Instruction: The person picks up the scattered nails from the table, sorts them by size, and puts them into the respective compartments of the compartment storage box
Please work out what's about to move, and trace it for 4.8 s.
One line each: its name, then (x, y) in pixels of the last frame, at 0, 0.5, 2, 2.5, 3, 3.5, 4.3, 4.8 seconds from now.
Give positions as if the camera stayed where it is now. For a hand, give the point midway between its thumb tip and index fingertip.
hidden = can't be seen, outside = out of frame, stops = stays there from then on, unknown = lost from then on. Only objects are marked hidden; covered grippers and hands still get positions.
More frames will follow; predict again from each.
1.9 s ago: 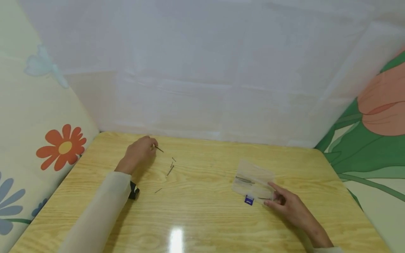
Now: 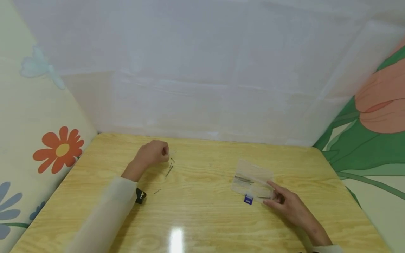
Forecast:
medium dark nail: (171, 155) (192, 160) (254, 190) (263, 191) hidden hidden hidden hidden
left hand: (159, 156) (181, 162) (238, 189) (248, 192) (248, 192) (236, 188) (204, 176) (180, 171)

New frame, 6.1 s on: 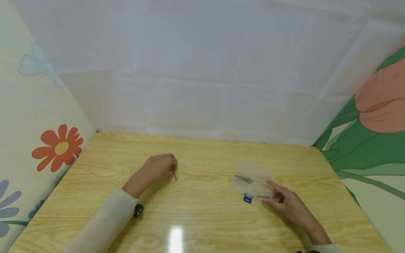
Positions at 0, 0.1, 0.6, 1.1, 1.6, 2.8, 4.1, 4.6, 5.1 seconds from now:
medium dark nail: (175, 175) (176, 175) (179, 175) (180, 176) (183, 175) (218, 182) (259, 190) (264, 190) hidden
left hand: (167, 171) (167, 171) (167, 174) (164, 175) (168, 176) (203, 182) (243, 189) (249, 189) (251, 188)

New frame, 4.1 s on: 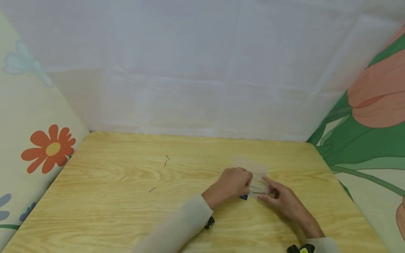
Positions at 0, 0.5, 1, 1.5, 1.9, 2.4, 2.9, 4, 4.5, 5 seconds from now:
left hand: (239, 187) (244, 186) (247, 185) (236, 183) (216, 183) (188, 180) (159, 181) (140, 192) stops

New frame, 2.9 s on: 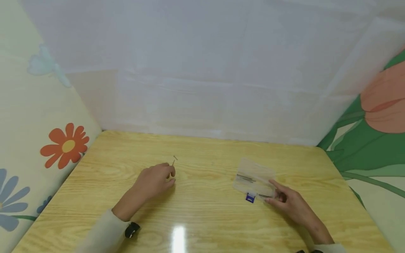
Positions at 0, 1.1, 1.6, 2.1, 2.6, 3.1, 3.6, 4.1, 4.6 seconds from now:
short thin nail: hidden (160, 187) (161, 188) (161, 188) (163, 187) (172, 187) (189, 184) (206, 183) (225, 184)
left hand: (166, 180) (148, 190) (146, 190) (145, 189) (149, 188) (160, 186) (179, 182) (197, 182) (215, 183)

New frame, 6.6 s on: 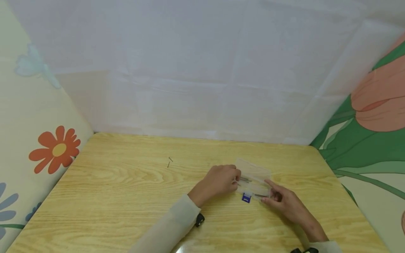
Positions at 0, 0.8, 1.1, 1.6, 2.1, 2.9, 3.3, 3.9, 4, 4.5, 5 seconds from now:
left hand: (229, 182) (199, 173) (188, 170) (172, 170) (161, 167) (160, 167) (158, 167) (157, 168) stops

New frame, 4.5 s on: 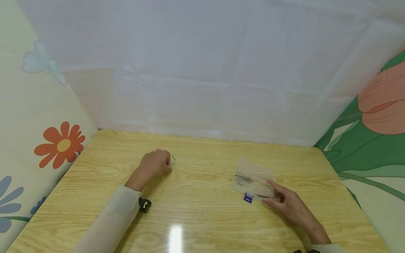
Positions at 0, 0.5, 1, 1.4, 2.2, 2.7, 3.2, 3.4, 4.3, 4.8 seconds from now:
short thin nail: (172, 164) (173, 166) (182, 168) (189, 169) (216, 180) (230, 180) (238, 182) stops
left hand: (159, 168) (160, 168) (167, 170) (175, 171) (201, 180) (215, 181) (225, 182) (226, 183) stops

